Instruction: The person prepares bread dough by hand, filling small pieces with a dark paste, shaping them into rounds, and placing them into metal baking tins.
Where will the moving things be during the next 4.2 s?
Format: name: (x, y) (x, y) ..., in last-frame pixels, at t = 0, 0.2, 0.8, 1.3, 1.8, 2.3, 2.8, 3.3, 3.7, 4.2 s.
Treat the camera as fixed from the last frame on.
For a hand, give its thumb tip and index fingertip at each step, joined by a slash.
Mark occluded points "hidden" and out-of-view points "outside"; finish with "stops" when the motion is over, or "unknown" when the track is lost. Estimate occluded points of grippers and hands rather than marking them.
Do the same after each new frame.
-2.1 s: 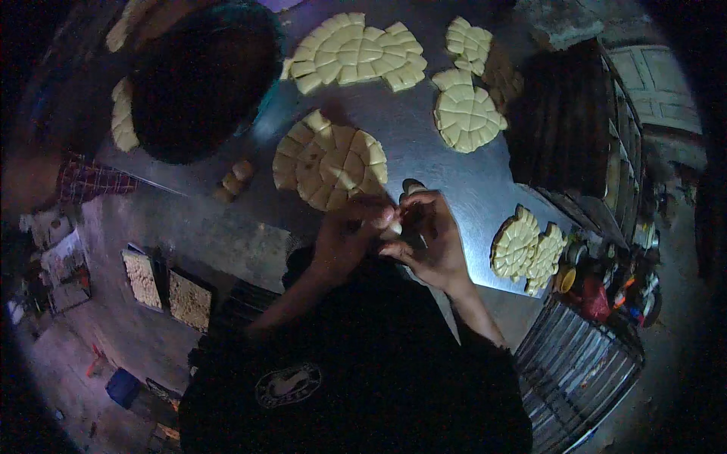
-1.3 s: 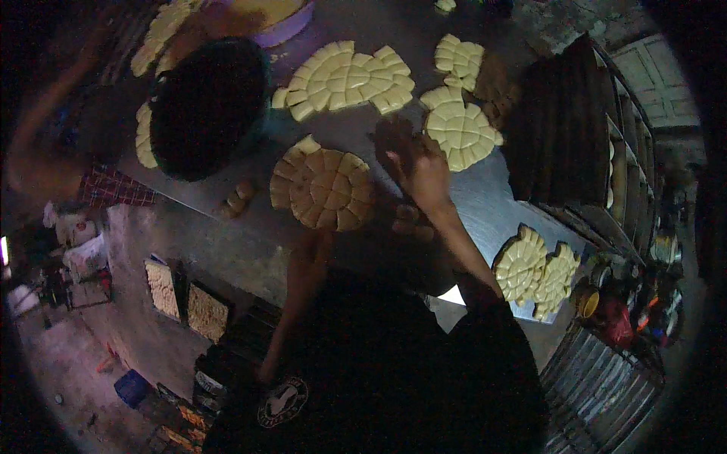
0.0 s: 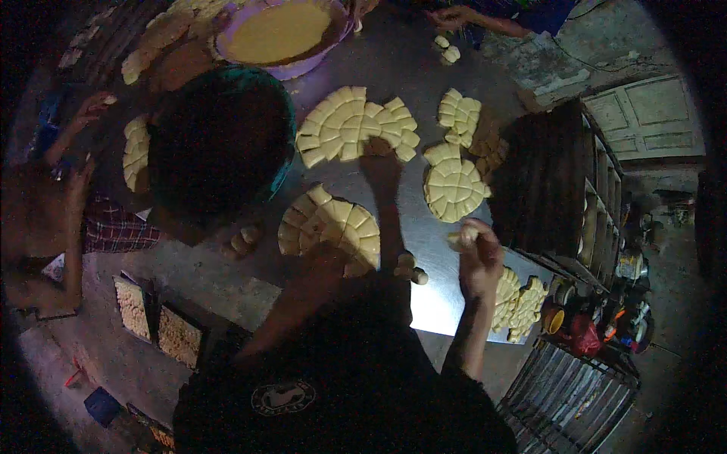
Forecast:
pale dough piece: hidden hidden (410, 140) (492, 310) (417, 268) (258, 176) (316, 64) (313, 149) (423, 314) (471, 401)
pale dough piece: hidden hidden hidden hidden (451, 250) (435, 233) (420, 215) stops
left hand: (352, 270)/(352, 256) (358, 254)/(360, 241) (382, 239)/(383, 226) (492, 317)/(491, 302) (453, 264)/(453, 240) (306, 196)/(272, 150) (250, 166)/(258, 156) (284, 154)/(319, 140) (411, 326)/(415, 291) (457, 371)/(463, 359)
right hand: (460, 237)/(463, 222) (457, 248)/(463, 236) (393, 148)/(399, 138) (496, 308)/(490, 290) (480, 286)/(492, 275) (283, 169)/(281, 121) (313, 61)/(319, 57) (332, 133)/(322, 110) (421, 318)/(428, 312) (470, 408)/(481, 404)

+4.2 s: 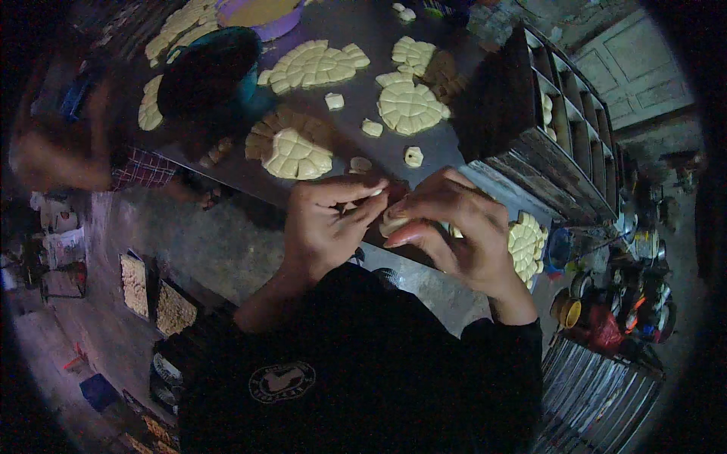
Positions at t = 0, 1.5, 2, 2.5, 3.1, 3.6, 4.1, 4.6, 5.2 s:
pale dough piece: (413, 157) (416, 163) (359, 158) (239, 79) (260, 5) (263, 35) (394, 150) (422, 175) (366, 102)
pale dough piece: (390, 221) (381, 167) stops
left hand: (375, 196)/(382, 183) (345, 179)/(344, 165) (353, 155)/(348, 123) (233, 89)/(227, 72) (238, 71)/(231, 56) (249, 58)/(274, 47) (368, 143)/(379, 128) (405, 181)/(424, 161) (376, 119)/(383, 124)
right hand: (395, 246)/(399, 214) (422, 170)/(429, 161) (358, 164)/(367, 150) (251, 71)/(255, 51) (261, 7)/(265, 7) (285, 65)/(291, 25) (410, 201)/(398, 164) (418, 201)/(436, 170) (356, 121)/(377, 106)

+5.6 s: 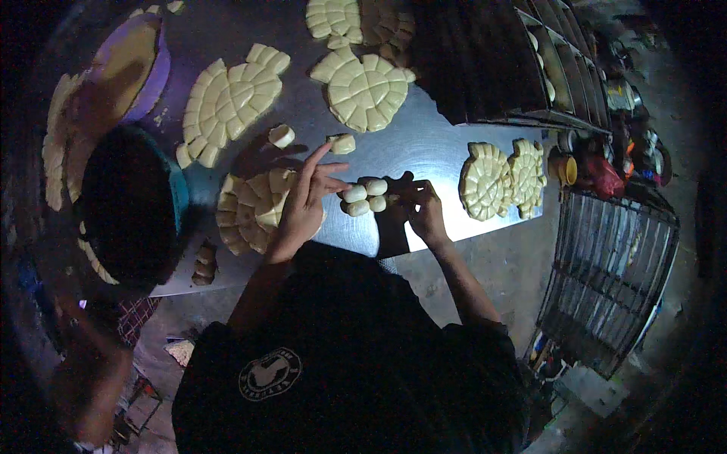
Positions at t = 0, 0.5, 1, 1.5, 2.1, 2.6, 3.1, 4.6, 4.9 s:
pale dough piece: (342, 144) (329, 142) (244, 121) (138, 105) (148, 165) (313, 295) (506, 333) hidden hidden
bunch of dough balls: (365, 196) (365, 196) (365, 196) (365, 196) (365, 196) (365, 196) (365, 196) (372, 188) (376, 182)
left hand: (320, 169)/(329, 147) (331, 233)/(327, 201) (375, 287)/(353, 226) (177, 199)/(166, 177) (146, 197)/(161, 158) (332, 308)/(289, 267) (492, 307)/(500, 294) (366, 213)/(358, 185) (366, 200)/(369, 173)
right hand: (407, 205)/(398, 194) (340, 148)/(328, 138) (332, 247)/(316, 177) (144, 110)/(138, 100) (148, 140)/(134, 131) (350, 282)/(323, 291) (516, 325)/(520, 332) (386, 208)/(375, 188) (376, 183)/(356, 170)

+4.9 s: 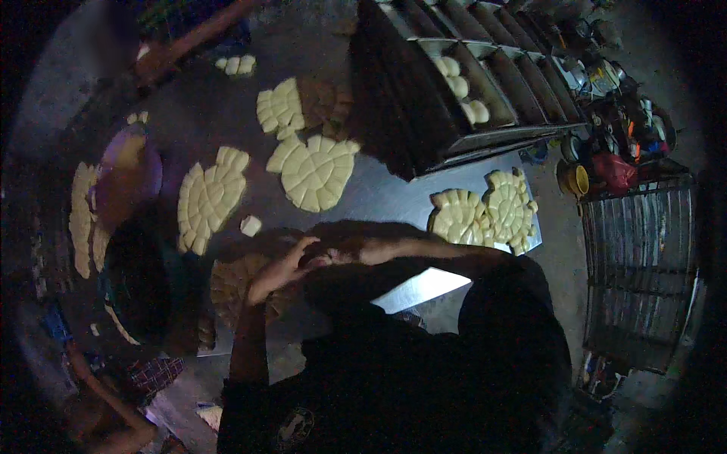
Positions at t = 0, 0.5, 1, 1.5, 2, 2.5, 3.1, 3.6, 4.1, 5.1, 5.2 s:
pale dough piece: (251, 226) (251, 226) (251, 226) (251, 226) (251, 226) (282, 212) (285, 323) (179, 355) (164, 308) (389, 293) (386, 293)
bunch of dough balls: (335, 255) (545, 120) (500, 97) (485, 88) (501, 89) stops
left hand: (329, 273)/(332, 247) (483, 115)/(479, 110) (538, 134)/(529, 115) (547, 135)/(520, 113) (362, 176)/(341, 173) (266, 206)/(254, 200) (303, 341)/(281, 321) (204, 371)/(190, 356) (192, 360)/(197, 340) (362, 322)/(371, 294) (397, 321)/(386, 296)
right hand: (334, 257)/(318, 247) (553, 105)/(518, 97) (500, 78)/(487, 66) (491, 90)/(476, 80) (535, 81)/(528, 68) (446, 227)/(435, 221) (295, 333)/(271, 322) (174, 357)/(160, 356) (154, 307)/(152, 299) (415, 317)/(402, 296) (416, 304)/(408, 305)

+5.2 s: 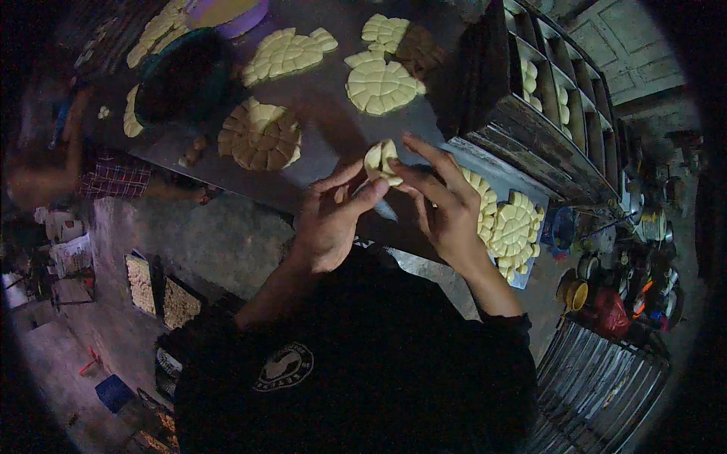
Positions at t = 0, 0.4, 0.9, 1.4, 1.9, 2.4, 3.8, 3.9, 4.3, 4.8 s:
pale dough piece: (382, 162) (313, 170) (215, 147) (270, 173) (332, 154) stops
pale dough piece: (200, 143) (200, 143) (200, 143) (200, 143) (203, 138) (348, 179) (162, 116) (168, 117) (236, 122) (382, 214)
left hand: (377, 182)/(383, 156) (296, 150)/(309, 144) (186, 135)/(196, 119) (244, 166)/(250, 153) (205, 141)/(204, 133) (332, 180)/(335, 164) (167, 141)/(183, 133) (180, 136)/(196, 134) (238, 153)/(239, 127) (366, 184)/(377, 179)
right hand: (403, 187)/(398, 169) (311, 189)/(297, 164) (168, 162)/(162, 122) (230, 177)/(250, 153) (357, 174)/(359, 168) (350, 190)/(356, 161) (169, 96)/(172, 94) (170, 103)/(173, 93) (271, 145)/(255, 117) (390, 233)/(384, 218)

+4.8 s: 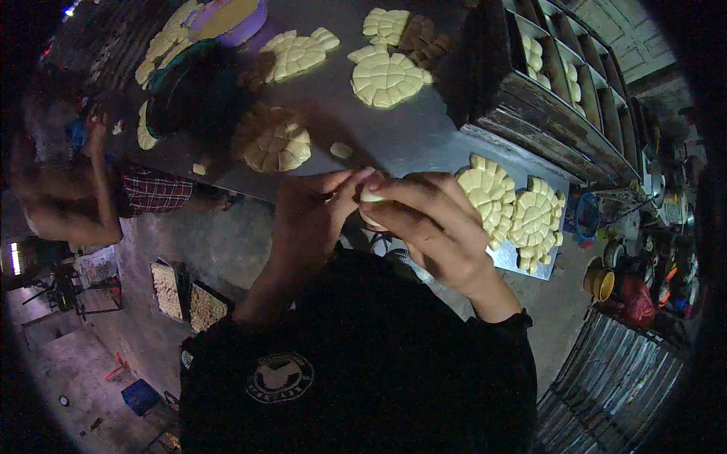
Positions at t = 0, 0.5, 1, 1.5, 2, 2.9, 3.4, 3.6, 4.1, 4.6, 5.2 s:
pale dough piece: (374, 204) (339, 200) (320, 148) (345, 146) (359, 140) (359, 140) (359, 140) (359, 140) (359, 140) (359, 140) hidden
pale dough piece: (206, 162) (206, 162) (206, 162) (208, 159) (210, 156) (319, 166) (174, 112) (150, 126) (148, 126) (173, 117) (195, 115)
left hand: (360, 175)/(374, 170) (334, 177)/(351, 166) (321, 125)/(330, 115) (269, 158)/(271, 140) (218, 176)/(201, 163) (338, 188)/(335, 117) (197, 123)/(188, 82) (157, 144)/(169, 102) (153, 148)/(161, 131) (179, 165)/(177, 154) (206, 132)/(229, 117)
right hand: (390, 224)/(380, 208) (344, 237)/(350, 167) (306, 133)/(326, 104) (342, 132)/(337, 122) (222, 150)/(222, 144) (349, 175)/(371, 124) (245, 131)/(224, 98) (211, 129)/(204, 95) (177, 129)/(175, 120) (192, 109)/(196, 108) (249, 125)/(247, 89)

